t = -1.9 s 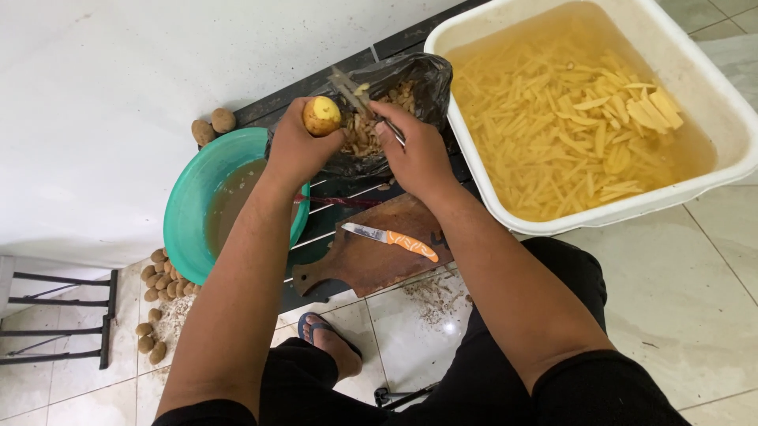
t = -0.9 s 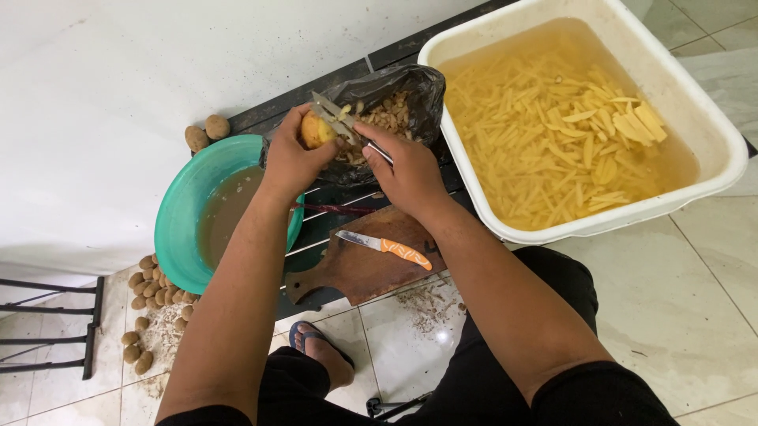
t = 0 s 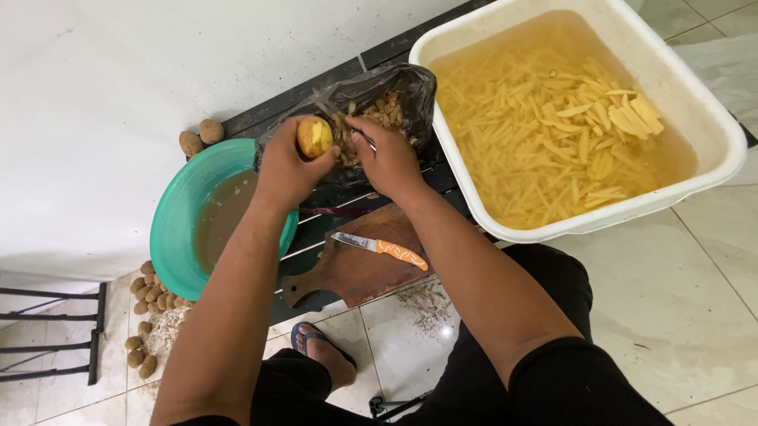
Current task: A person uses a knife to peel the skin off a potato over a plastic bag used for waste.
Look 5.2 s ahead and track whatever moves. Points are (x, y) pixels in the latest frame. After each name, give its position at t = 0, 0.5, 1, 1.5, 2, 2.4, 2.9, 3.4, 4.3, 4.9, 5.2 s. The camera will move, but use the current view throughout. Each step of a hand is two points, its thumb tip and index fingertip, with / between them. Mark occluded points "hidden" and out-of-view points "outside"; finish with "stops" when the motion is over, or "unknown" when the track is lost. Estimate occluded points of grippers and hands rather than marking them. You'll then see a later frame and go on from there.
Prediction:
metal peeler knife with slotted blade: (345, 122) (330, 133) (350, 104) (334, 128) (338, 128) (351, 116) (323, 148) (325, 133) (343, 129) (327, 140) (342, 126)
left hand: (341, 150)/(314, 124) (329, 151)/(310, 139) (327, 145)/(303, 120) (336, 154)/(312, 132) (334, 152)/(312, 137) (338, 146)/(317, 124) (329, 146)/(307, 121) (332, 152)/(308, 137) (350, 156)/(327, 130) (326, 148)/(309, 118) (334, 155)/(316, 125)
right hand: (359, 130)/(348, 115) (353, 150)/(340, 130) (367, 124)/(356, 97) (355, 144)/(340, 127) (358, 147)/(345, 125) (365, 132)/(357, 113) (346, 163)/(333, 143) (345, 147)/(331, 132) (357, 136)/(347, 121) (350, 154)/(338, 134) (355, 134)/(345, 120)

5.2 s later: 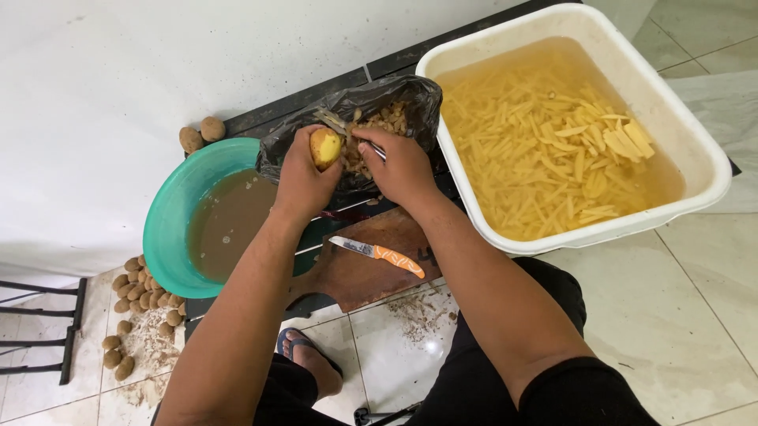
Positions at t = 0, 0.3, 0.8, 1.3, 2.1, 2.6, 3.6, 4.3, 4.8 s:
partly peeled yellow potato: (324, 147) (314, 140) (321, 141) (317, 137) (317, 132) (327, 139) (316, 136) stops
metal peeler knife with slotted blade: (349, 133) (345, 135) (351, 131) (331, 138) (337, 143) (347, 134) (341, 143) (355, 138) (333, 146)
left hand: (341, 161)/(324, 130) (335, 154)/(316, 121) (344, 155)/(320, 127) (336, 155)/(316, 133) (332, 143)/(314, 113) (331, 158)/(318, 122) (323, 158)/(304, 120) (335, 162)/(318, 129) (335, 156)/(309, 135)
right hand: (361, 142)/(353, 127) (363, 153)/(352, 136) (363, 137)/(355, 125) (355, 155)/(341, 135) (358, 157)/(347, 138) (363, 144)/(348, 128) (360, 162)/(349, 143) (374, 153)/(360, 134) (355, 161)/(344, 145)

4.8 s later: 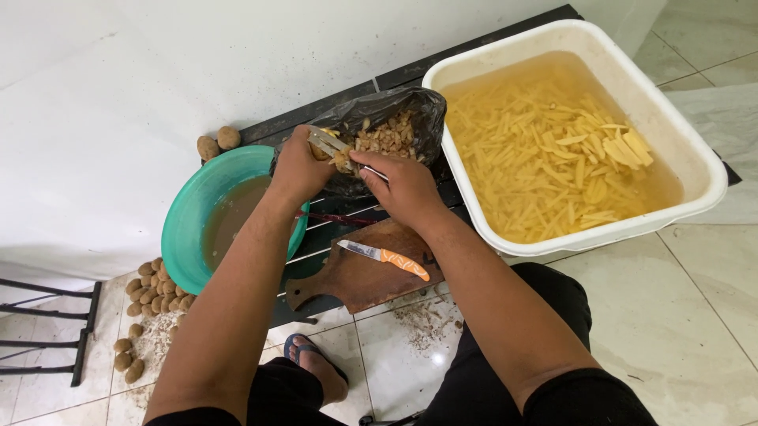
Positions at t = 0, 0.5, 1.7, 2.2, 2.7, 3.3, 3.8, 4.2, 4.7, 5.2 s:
partly peeled yellow potato: (323, 143) (328, 137) (343, 151) (353, 168) (345, 148) (342, 145) (327, 139) (326, 140) (320, 139) (324, 133)
metal peeler knife with slotted blade: (343, 150) (364, 127) (375, 123) (371, 130) (379, 126) (371, 137) (341, 146) (351, 136) (343, 141) (336, 153)
left hand: (344, 160)/(320, 141) (340, 154)/(328, 116) (351, 168)/(340, 102) (354, 188)/(364, 129) (346, 172)/(339, 131) (355, 163)/(339, 135) (343, 160)/(331, 130) (348, 158)/(331, 126) (340, 163)/(330, 129) (337, 161)/(323, 121)
right hand: (364, 165)/(353, 150) (383, 138)/(373, 124) (388, 149)/(386, 114) (385, 152)/(383, 121) (390, 151)/(386, 119) (390, 159)/(380, 134) (370, 169)/(352, 146) (375, 161)/(360, 133) (371, 166)/(350, 140) (364, 170)/(344, 151)

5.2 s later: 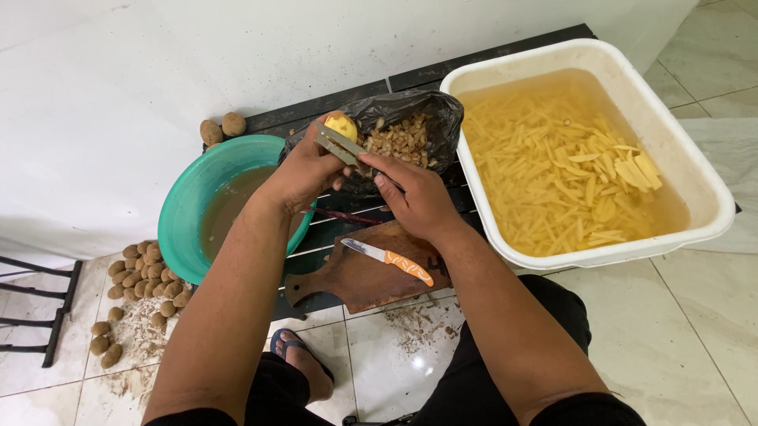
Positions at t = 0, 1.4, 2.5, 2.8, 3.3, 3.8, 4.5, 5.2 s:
partly peeled yellow potato: (340, 130) (352, 147) (364, 159) (346, 145) (342, 144) (337, 140) (342, 134) (345, 141)
metal peeler knife with slotted blade: (353, 153) (371, 134) (385, 135) (389, 131) (363, 143) (374, 141) (374, 147) (373, 141)
left hand: (352, 160)/(339, 119) (370, 167)/(349, 134) (365, 183)/(363, 124) (359, 164)/(344, 127) (363, 162)/(359, 137) (354, 161)/(340, 136) (358, 154)/(348, 130) (356, 161)/(344, 134)
right hand: (381, 173)/(361, 151) (388, 151)/(376, 131) (396, 158)/(393, 128) (405, 157)/(398, 130) (387, 168)/(369, 143) (394, 165)/(377, 141) stops

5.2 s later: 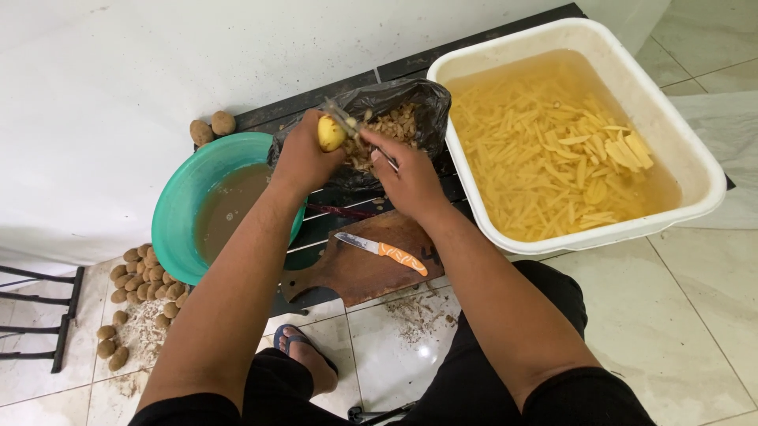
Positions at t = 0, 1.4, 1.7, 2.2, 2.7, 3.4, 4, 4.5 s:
partly peeled yellow potato: (330, 133) (340, 131) (346, 140) (337, 134) (336, 133) (331, 137) (338, 141) (340, 137)
left hand: (342, 153)/(329, 126) (359, 151)/(334, 121) (362, 153)/(338, 134) (354, 149)/(337, 130) (349, 148)/(331, 123) (345, 153)/(330, 123) (353, 155)/(335, 127) (351, 147)/(335, 125)
right hand: (378, 153)/(360, 128) (386, 146)/(375, 124) (377, 152)/(363, 132) (378, 153)/(367, 129) (383, 142)/(374, 118) (382, 149)/(371, 126) (372, 143)/(359, 125) (379, 154)/(363, 133)

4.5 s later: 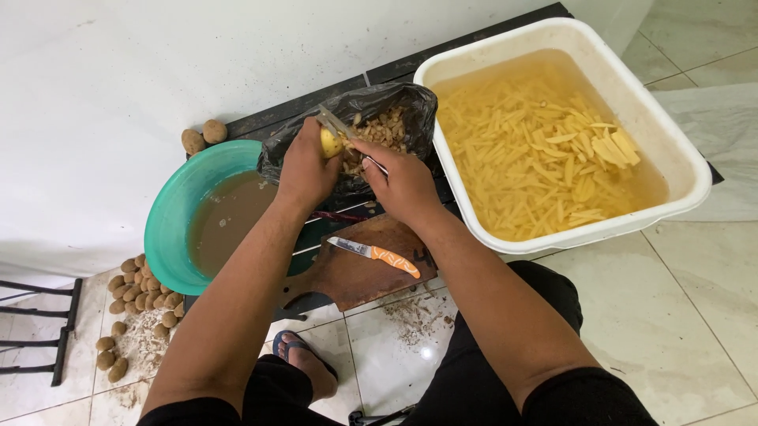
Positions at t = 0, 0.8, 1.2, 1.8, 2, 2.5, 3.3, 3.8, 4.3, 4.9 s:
partly peeled yellow potato: (330, 142) (326, 148) (327, 136) (318, 137) (322, 141) (331, 148) (352, 174) (336, 154) (317, 147) (326, 142)
metal peeler knife with slotted blade: (347, 135) (341, 139) (353, 124) (347, 145) (346, 143) (363, 131) (361, 131) (367, 127) (343, 154) (356, 135)
left hand: (342, 152)/(324, 130) (346, 161)/(322, 134) (338, 149)/(325, 121) (337, 156)/(322, 131) (338, 158)/(324, 134) (338, 168)/(330, 129) (346, 191)/(363, 137) (339, 178)/(332, 139) (339, 165)/(323, 142) (344, 160)/(327, 139)
right hand: (369, 158)/(352, 137) (358, 152)/(343, 136) (367, 139)/(359, 119) (366, 163)/(352, 143) (361, 160)/(349, 143) (374, 152)/(371, 131) (376, 156)/(372, 126) (380, 154)/(378, 127) (363, 167)/(349, 151) (372, 152)/(363, 135)

